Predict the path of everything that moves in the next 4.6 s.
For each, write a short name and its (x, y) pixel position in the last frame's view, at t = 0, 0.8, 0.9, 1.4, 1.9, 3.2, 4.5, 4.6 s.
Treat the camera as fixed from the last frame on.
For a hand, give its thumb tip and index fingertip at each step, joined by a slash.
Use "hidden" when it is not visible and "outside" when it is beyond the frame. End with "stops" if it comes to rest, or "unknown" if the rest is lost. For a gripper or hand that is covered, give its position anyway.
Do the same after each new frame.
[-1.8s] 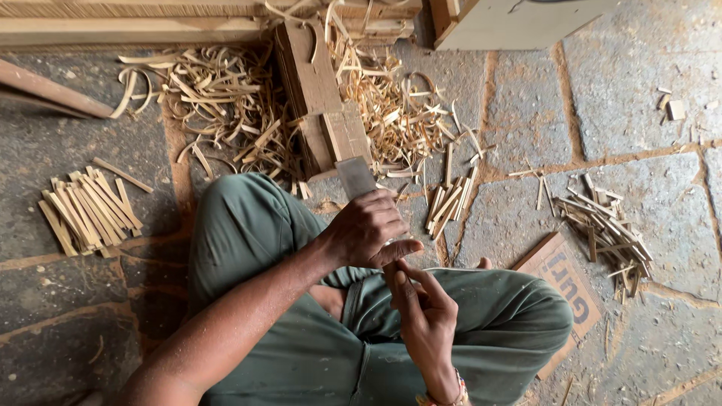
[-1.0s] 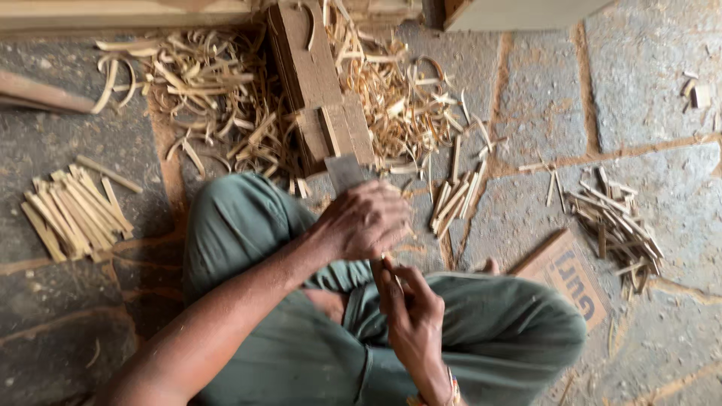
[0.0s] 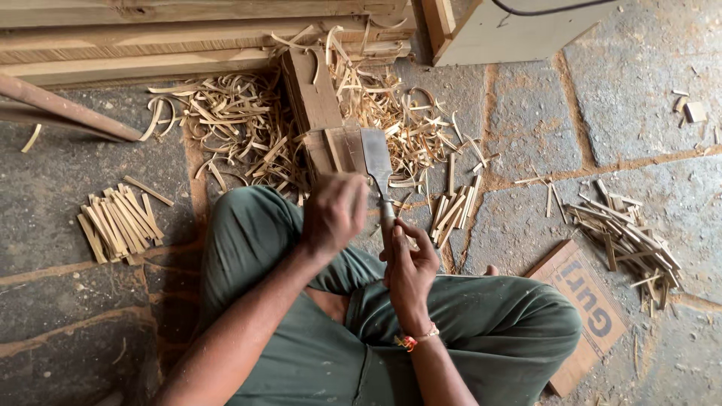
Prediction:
wide-blade chisel: (384, 194) (376, 198) (375, 199) (378, 202) (386, 237) (372, 237) (353, 189) (357, 190)
left hand: (364, 183)/(361, 180) (329, 160)/(324, 169) (327, 161)/(322, 170) (322, 142)/(312, 157) (336, 159)/(330, 164) (415, 256)/(407, 240) (263, 106)/(222, 96) (274, 117)/(262, 112)
right hand: (399, 232)/(395, 222) (387, 232)/(385, 225) (387, 232)/(385, 225) (392, 238)/(391, 229) (404, 284)/(402, 268) (386, 284)/(387, 282) (372, 226)/(371, 222) (379, 228)/(377, 221)

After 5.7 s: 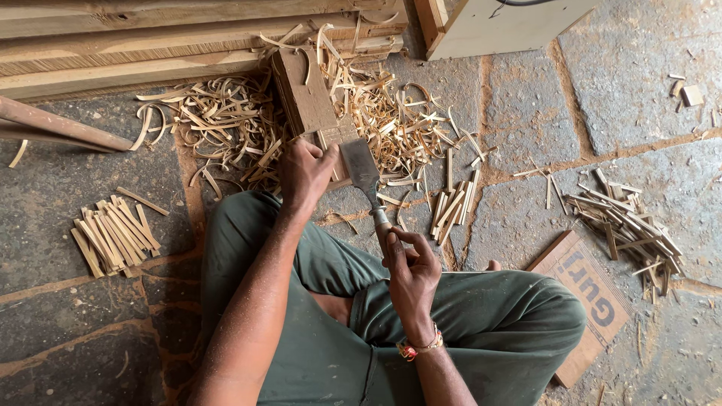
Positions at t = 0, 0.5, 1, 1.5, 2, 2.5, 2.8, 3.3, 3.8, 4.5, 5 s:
wide-blade chisel: (375, 201) (376, 236) (370, 242) (372, 243) (356, 202) (349, 192) (371, 189) (376, 190) (332, 193) (358, 190) (358, 192)
thin wooden strip: (326, 152) (328, 155) (328, 155) (328, 155) (328, 155) (328, 155) (328, 155) (272, 156) (255, 161) (304, 178) (341, 194)
left hand: (332, 149)/(319, 158) (408, 243)/(393, 231) (408, 249)/(378, 246) (402, 247)/(402, 227) (384, 197)/(405, 168) (358, 178)/(357, 167) (317, 158)/(315, 159) (285, 168)/(283, 169) (266, 174)/(253, 172) (311, 188)/(296, 183) (338, 198)/(328, 191)
right hand: (392, 239)/(391, 233) (400, 289)/(398, 273) (394, 290)/(393, 274) (393, 291)/(390, 285) (375, 243)/(374, 246) (367, 225)/(366, 219) (391, 229)/(388, 220) (392, 224)/(388, 215) (358, 226)/(353, 221) (370, 224)/(368, 219) (368, 225)/(369, 221)

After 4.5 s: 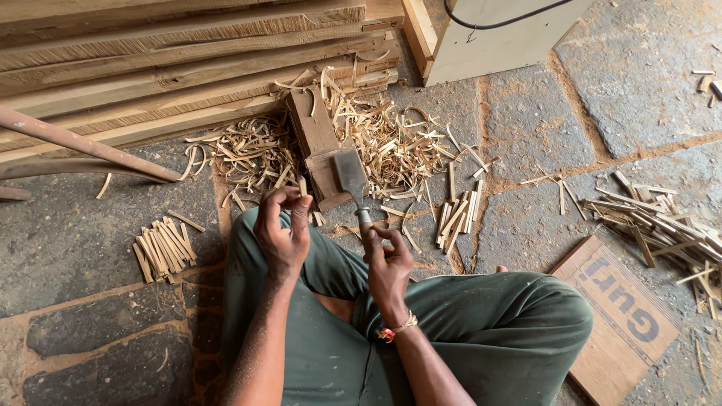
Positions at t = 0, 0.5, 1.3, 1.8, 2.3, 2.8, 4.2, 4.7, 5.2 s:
wide-blade chisel: (360, 203) (359, 204) (364, 205) (365, 206) (370, 205) (376, 246) (373, 248) (361, 206) (379, 226)
thin wooden strip: (302, 189) (333, 201) (327, 167) (329, 168) stops
left hand: (308, 197)/(296, 194) (331, 205)/(322, 198) (328, 177)/(327, 181) (329, 173)/(330, 183) (344, 155)/(341, 165) (409, 256)/(381, 256) (402, 251)/(402, 240) (384, 203)/(399, 179) (407, 242)/(392, 238)
right hand: (372, 233)/(372, 229) (370, 234)/(372, 231) (378, 236)/(379, 233) (377, 235)/(379, 233) (379, 237)/(383, 225) (399, 291)/(400, 277) (390, 289)/(391, 289) (373, 238)/(374, 243) (402, 273)/(401, 261)

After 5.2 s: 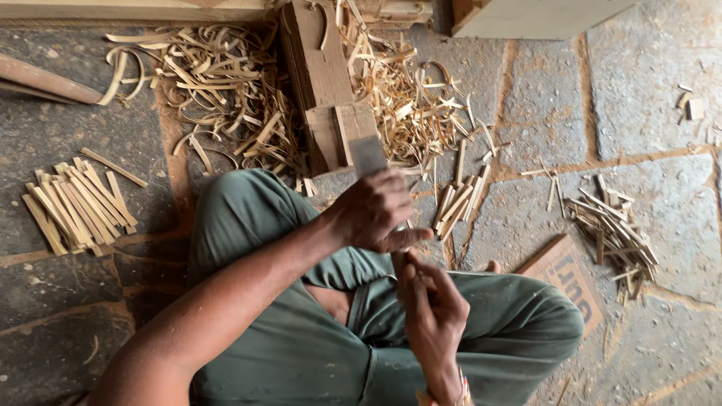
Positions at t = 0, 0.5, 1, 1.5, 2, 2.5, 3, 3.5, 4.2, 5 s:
wide-blade chisel: (387, 211) (379, 235) (370, 223) (361, 178) (386, 195) (378, 192) (377, 190) (377, 193) (388, 195) (376, 235)
thin wooden strip: (341, 135) (341, 135) (341, 135) (341, 135) (341, 135) (348, 119) (346, 127) (327, 135) (331, 135) (335, 134)
left hand: (422, 239)/(395, 222) (420, 251)/(379, 247) (399, 232)/(406, 207) (405, 167)/(414, 134) (331, 131)/(327, 134) (340, 136)/(333, 132) (341, 140)/(336, 138) (329, 131)/(325, 136) (348, 124)/(341, 126) (422, 250)/(391, 242)
right hand: (412, 271)/(410, 256) (403, 288)/(399, 273) (388, 273)/(383, 272) (373, 218)/(371, 214) (398, 237)/(397, 225) (386, 235)/(387, 224) (383, 235)/(385, 223) (383, 237)/(385, 226) (394, 237)/(398, 220) (391, 289)/(394, 275)

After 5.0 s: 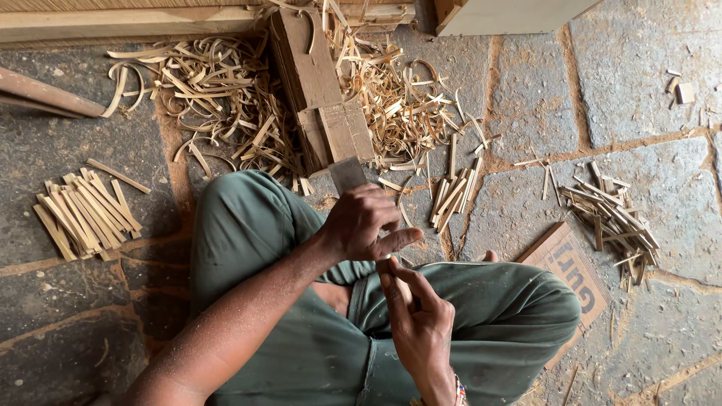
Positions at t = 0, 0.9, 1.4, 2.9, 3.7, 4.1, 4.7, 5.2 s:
wide-blade chisel: (371, 228) (362, 204) (356, 177) (351, 179) (352, 180) (348, 180) (345, 178) (351, 181)
thin wooden strip: (327, 135) (327, 135) hidden (406, 226) (416, 244) (417, 245) (419, 253) (404, 239)
left hand: (415, 239)/(386, 235) (394, 209)/(405, 174) (361, 139)/(357, 120) (381, 227)/(400, 204) (400, 247)/(413, 207) (405, 248)/(402, 195) (404, 253)/(414, 200) (395, 241)/(395, 223)
right hand: (388, 280)/(390, 266) (379, 248)/(381, 246) (364, 215)/(364, 204) (358, 218)/(362, 212) (356, 221)/(364, 209) (354, 221)/(363, 214) (348, 221)/(362, 209) (354, 224)/(363, 212)

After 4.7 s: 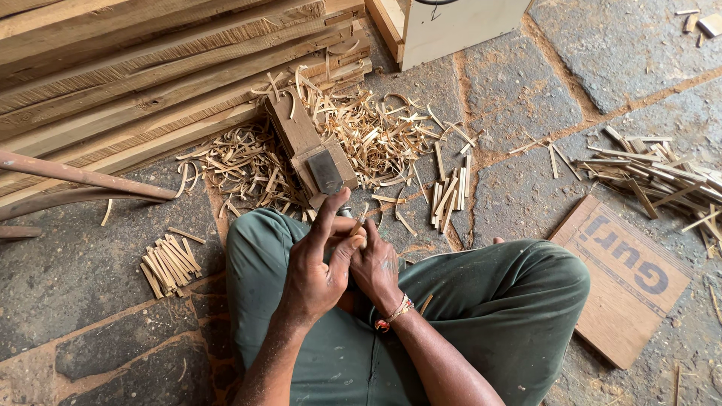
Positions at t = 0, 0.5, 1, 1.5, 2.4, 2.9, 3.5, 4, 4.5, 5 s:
wide-blade chisel: (340, 201) (340, 201) (360, 197) (362, 201) (367, 198) (368, 224) (352, 238) (355, 241) (343, 205) (339, 195)
thin wooden strip: (354, 229) (344, 222) (317, 178) (318, 177) (321, 175) (319, 173) (317, 171) (317, 171) hidden hidden
left hand: (359, 237)/(342, 189) (348, 229)/(342, 213) (318, 173)/(316, 170) (319, 173)/(315, 172) (319, 167)/(316, 168) (321, 154)/(318, 156) (385, 220)/(369, 230) (392, 225)/(386, 198) (378, 193)/(374, 148) (346, 163)/(332, 125)
right hand: (350, 237)/(362, 225) (350, 236)/(357, 225) (363, 233)/(374, 219) (364, 238)/(377, 221) (375, 233)/(384, 214) (382, 267)/(390, 246) (371, 279)/(377, 266) (374, 278)/(373, 275) (361, 240)/(362, 240) (354, 227)/(355, 226)

